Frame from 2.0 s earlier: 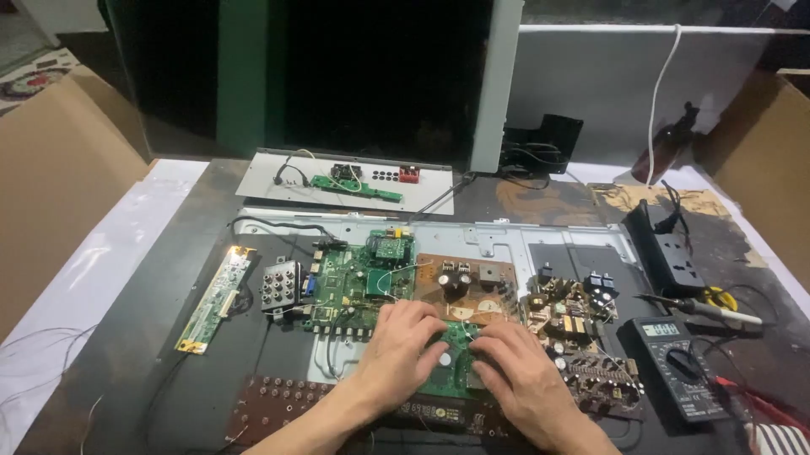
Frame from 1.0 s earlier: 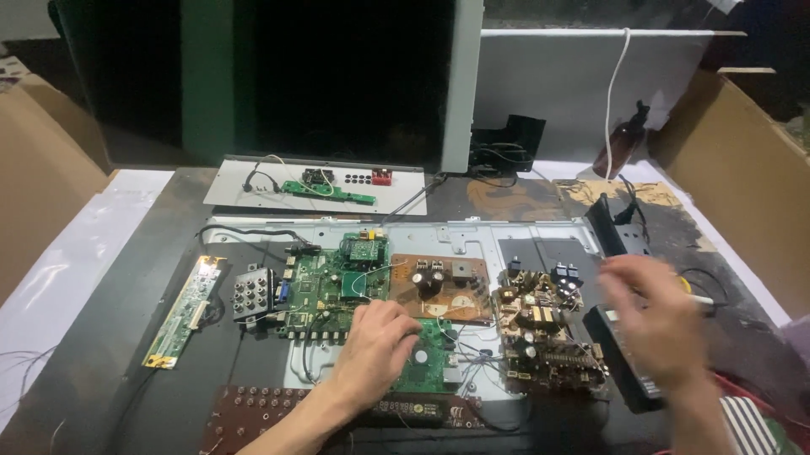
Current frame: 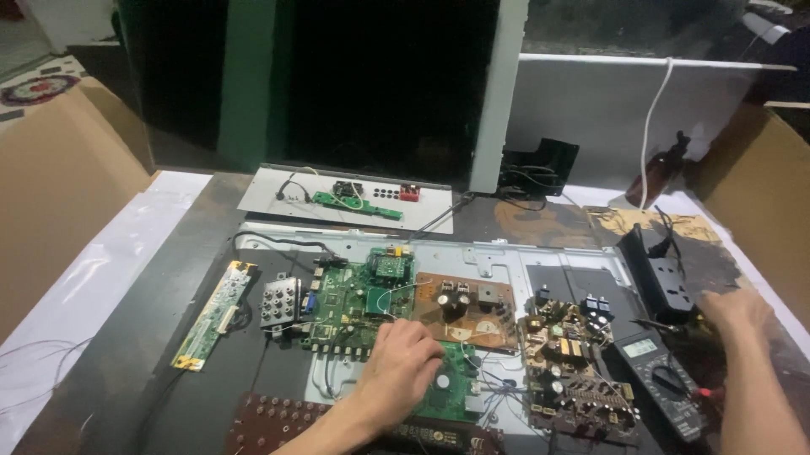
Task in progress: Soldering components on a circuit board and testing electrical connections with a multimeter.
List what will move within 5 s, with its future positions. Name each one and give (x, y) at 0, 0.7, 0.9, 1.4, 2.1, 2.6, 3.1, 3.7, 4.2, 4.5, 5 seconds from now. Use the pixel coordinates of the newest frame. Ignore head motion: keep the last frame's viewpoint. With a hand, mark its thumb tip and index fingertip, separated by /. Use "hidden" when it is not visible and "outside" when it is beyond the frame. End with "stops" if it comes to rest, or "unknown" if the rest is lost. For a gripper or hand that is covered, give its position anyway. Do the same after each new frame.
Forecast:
gray and white soldering iron: (712, 338) (708, 343) (711, 344) (721, 319) (521, 342) (528, 336) (544, 347) (577, 365) (584, 364) stops
left hand: (440, 360)/(439, 355) (441, 362)/(439, 354) (441, 359)/(450, 343) (327, 260)/(335, 234) (483, 378)/(462, 379) (487, 396)/(462, 390) (420, 327)/(416, 304) (433, 352)/(433, 340) (432, 346)/(434, 332) (440, 335)/(443, 310) (447, 321)/(452, 292)
right hand: (707, 296)/(734, 308) (680, 325)/(689, 335) (692, 361)/(680, 342) (728, 328)/(707, 319) (525, 373)/(537, 372) (512, 349)/(497, 343) (533, 344)/(523, 348) (543, 352)/(531, 351) (550, 353)/(538, 350) (551, 346)/(537, 342) (548, 346)/(532, 338)

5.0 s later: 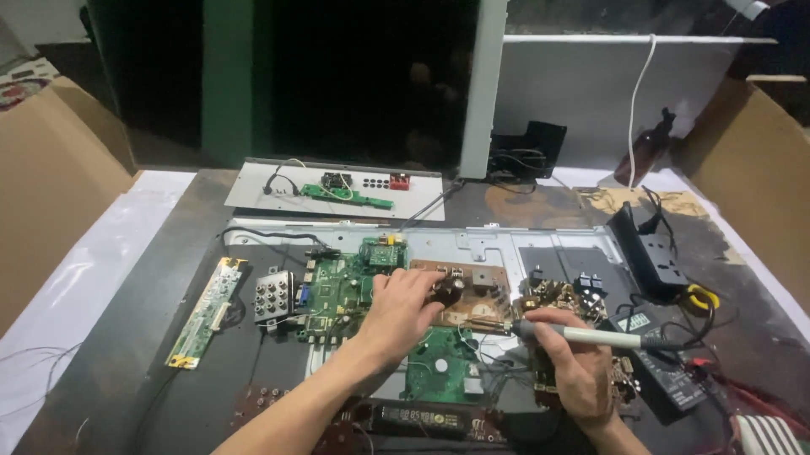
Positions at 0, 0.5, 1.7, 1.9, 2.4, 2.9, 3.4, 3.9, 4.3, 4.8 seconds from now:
gray and white soldering iron: (573, 334) (567, 336) (572, 336) (571, 335) (572, 334) (571, 333) (546, 367) (564, 372) (559, 369) (560, 365)
left hand: (441, 307)/(445, 278) (436, 313)/(440, 281) (434, 311)/(434, 272) (433, 310)/(432, 271) (434, 311)/(433, 271) (434, 311)/(432, 273) (433, 314)/(435, 284) (426, 357)/(418, 341) stops
right hand: (541, 326)/(526, 319) (539, 331)/(525, 323) (542, 329)/(527, 322) (542, 330)/(528, 321) (542, 328)/(527, 321) (543, 329)/(527, 321) (510, 364)/(499, 356) (528, 365)/(514, 350) stops

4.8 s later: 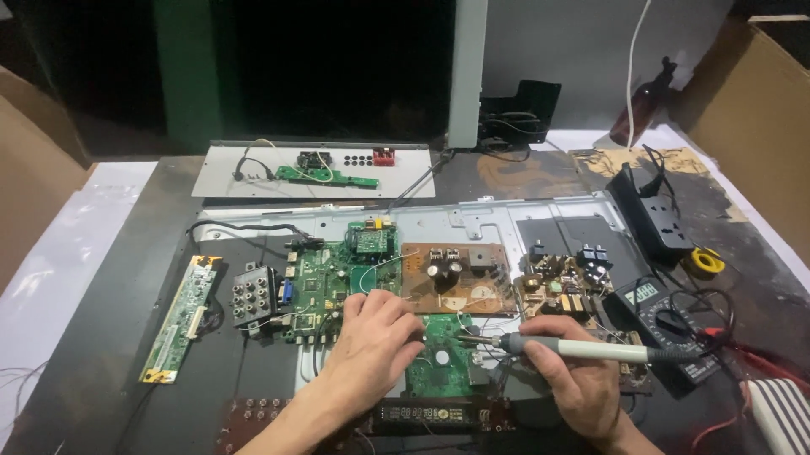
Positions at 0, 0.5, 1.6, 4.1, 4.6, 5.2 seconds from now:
gray and white soldering iron: (570, 348) (564, 348) (564, 349) (565, 330) (570, 336) (560, 340)
right hand: (534, 344)/(521, 332) (528, 345)/(516, 336) (527, 345)/(516, 337) (532, 323)/(516, 318) (535, 331)/(521, 322) (524, 335)/(513, 328)

